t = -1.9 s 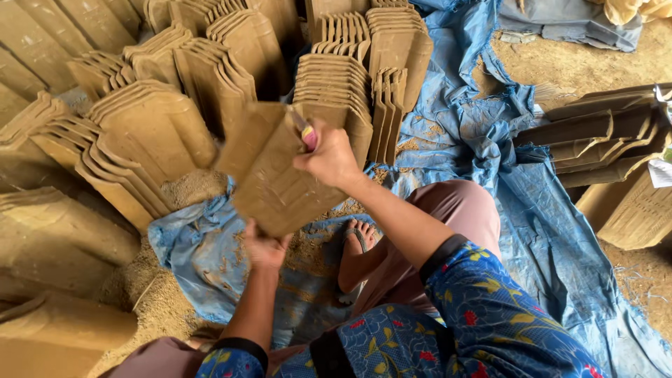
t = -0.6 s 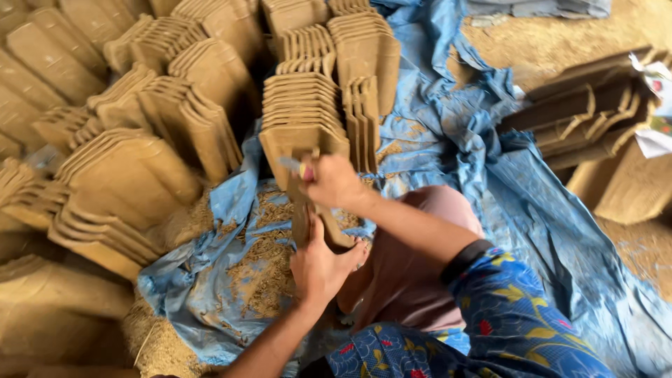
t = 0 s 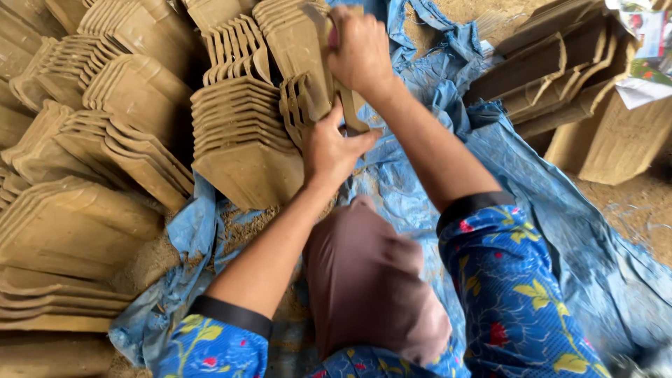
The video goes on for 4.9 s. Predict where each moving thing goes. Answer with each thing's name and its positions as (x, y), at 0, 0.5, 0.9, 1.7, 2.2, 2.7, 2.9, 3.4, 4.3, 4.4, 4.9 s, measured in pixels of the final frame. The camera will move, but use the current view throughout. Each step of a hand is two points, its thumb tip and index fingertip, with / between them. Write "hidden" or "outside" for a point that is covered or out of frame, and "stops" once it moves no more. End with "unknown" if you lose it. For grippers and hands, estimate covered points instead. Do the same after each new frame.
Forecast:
tan clay roof tile: (338, 79) (331, 116) (328, 113) hidden hidden hidden hidden (328, 137) stops
tan clay roof tile: outside outside outside outside outside outside outside outside (151, 340) (151, 336) (141, 347)
small knife with pink handle: (329, 29) hidden hidden hidden outside outside outside (38, 358) (181, 288) hidden hidden
left hand: (381, 132)/(345, 97) (350, 140)/(329, 126) (335, 135)/(329, 125) (172, 294)/(181, 296) outside outside outside outside (170, 320)/(148, 309) (170, 322)/(147, 311) (164, 330)/(138, 319)
right hand: (348, 44)/(334, 32) (320, 99)/(319, 87) (314, 100)/(324, 100) (194, 257)/(202, 251) outside outside outside (54, 364)/(52, 357) (189, 289)/(188, 286) (194, 279)/(193, 275) (207, 254)/(203, 256)

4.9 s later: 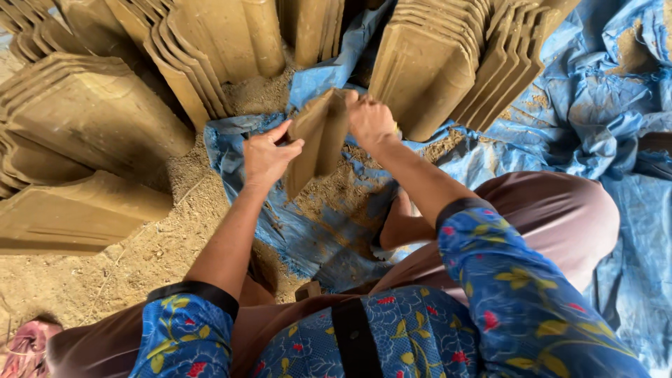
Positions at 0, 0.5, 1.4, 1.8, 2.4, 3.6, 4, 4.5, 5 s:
tan clay roof tile: (318, 139) (322, 135) (326, 136) (316, 139) (320, 131) (317, 134) (324, 133) (296, 149) (299, 158)
small knife with pink handle: hidden hidden hidden (332, 122) (320, 159) hidden (365, 103) (357, 124) (348, 145)
left hand: (304, 144)/(287, 121) (313, 139)/(298, 120) (312, 141)/(298, 120) (308, 139)/(295, 118) (301, 140)/(293, 119) (295, 133)/(286, 116) (296, 135)/(290, 115) (286, 139)/(284, 125) (324, 142)/(307, 139)
right hand: (361, 108)/(356, 108) (368, 106)/(367, 105) (370, 111)/(373, 132) (329, 118)/(328, 132) (308, 145)/(317, 167) (346, 115)/(342, 112) (370, 115)/(373, 105) (356, 136)/(365, 138) (360, 152)/(357, 146)

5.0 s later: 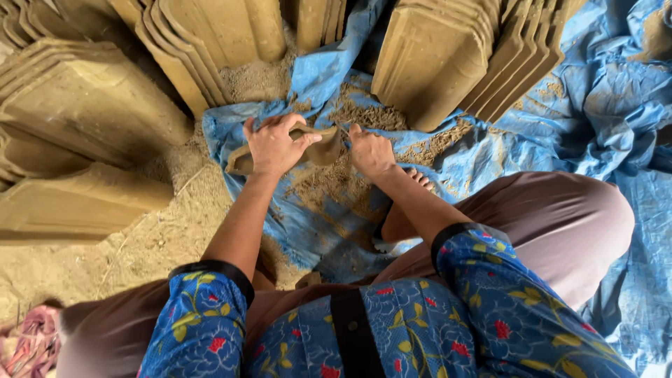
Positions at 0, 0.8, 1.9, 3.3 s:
tan clay roof tile: (294, 149) (292, 151) (290, 163) (264, 154)
left hand: (321, 132)/(303, 128) (321, 141)/(303, 132) (324, 150)/(305, 142) (256, 129)/(255, 124)
right hand: (359, 142)/(356, 135) (352, 135)/(358, 135) (349, 137)/(354, 141) (349, 142)/(359, 150)

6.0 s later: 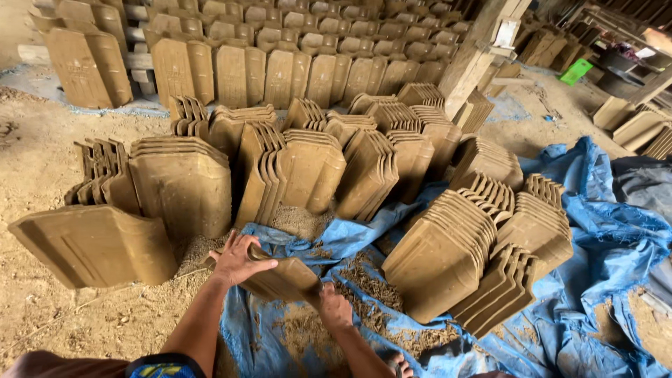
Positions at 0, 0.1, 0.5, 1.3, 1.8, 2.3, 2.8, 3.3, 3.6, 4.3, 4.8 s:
tan clay roof tile: (281, 279) (282, 280) (284, 277) (285, 275) (286, 279) (293, 276) (295, 280) (289, 283) (291, 284) (300, 285) (300, 287)
small knife with pink handle: hidden hidden hidden hidden hidden hidden hidden (325, 282) (338, 298) (335, 284) (333, 287)
left hand: (277, 266)/(261, 255) (277, 265)/(261, 254) (274, 265)/(261, 251) (280, 260)/(261, 248) (276, 262)/(259, 249) (284, 262)/(265, 249) (293, 266)/(274, 251) (298, 270)/(277, 253) (301, 276)/(281, 254) (317, 286)/(302, 259) (290, 245)/(289, 239)
right hand: (327, 301)/(336, 290) (332, 304)/(336, 294) (350, 300)/(347, 314) (338, 305)/(341, 304) (345, 306)/(344, 317) (353, 311)/(355, 328) (351, 318)/(350, 332) (325, 286)/(330, 290) (333, 299)/(342, 303) (323, 292)/(332, 284) (322, 298)/(331, 289)

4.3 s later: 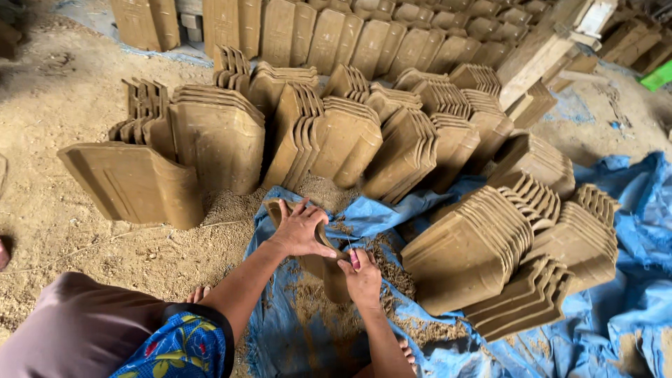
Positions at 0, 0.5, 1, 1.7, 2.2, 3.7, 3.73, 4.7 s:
tan clay roof tile: (318, 250) (318, 252) (296, 256) (342, 247) (342, 253) hidden hidden (342, 253)
small knife with pink handle: (353, 255) (350, 258) (323, 279) (378, 256) (354, 242) hidden hidden hidden
left hand: (336, 255)/(325, 226) (314, 210)/(314, 204) (285, 214)/(272, 224) (319, 258)/(322, 249) (317, 258)/(318, 255) unknown
right hand: (340, 261)/(350, 255) (338, 266)/(348, 260) (311, 293)/(319, 283) (370, 253)/(372, 263) (358, 253)/(357, 250) unknown

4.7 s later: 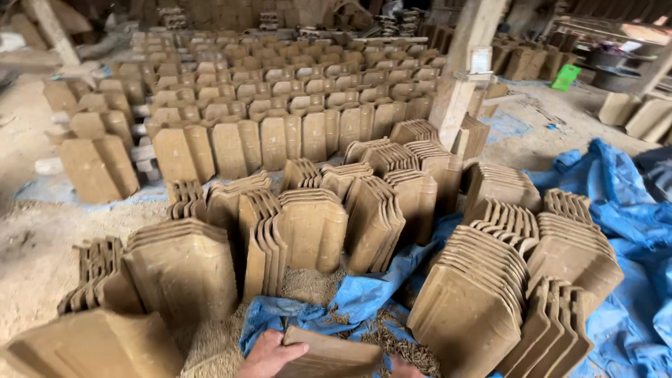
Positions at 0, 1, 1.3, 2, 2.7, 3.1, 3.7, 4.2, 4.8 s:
tan clay roof tile: (331, 357) (312, 348) (319, 348) (320, 353) (317, 357) (305, 355) (304, 354) (301, 356) (314, 352)
small knife with pink handle: hidden hidden (316, 333) (358, 360) (384, 366) (367, 351) (368, 354) (369, 357) (317, 329)
left hand: (305, 347)/(300, 352) (314, 352)/(294, 358) (310, 350)/(291, 355) (309, 343)/(302, 331) (297, 334)/(287, 336) (284, 333)/(271, 338) (281, 335)/(257, 341) (269, 329)/(250, 340) (262, 364)/(254, 376)

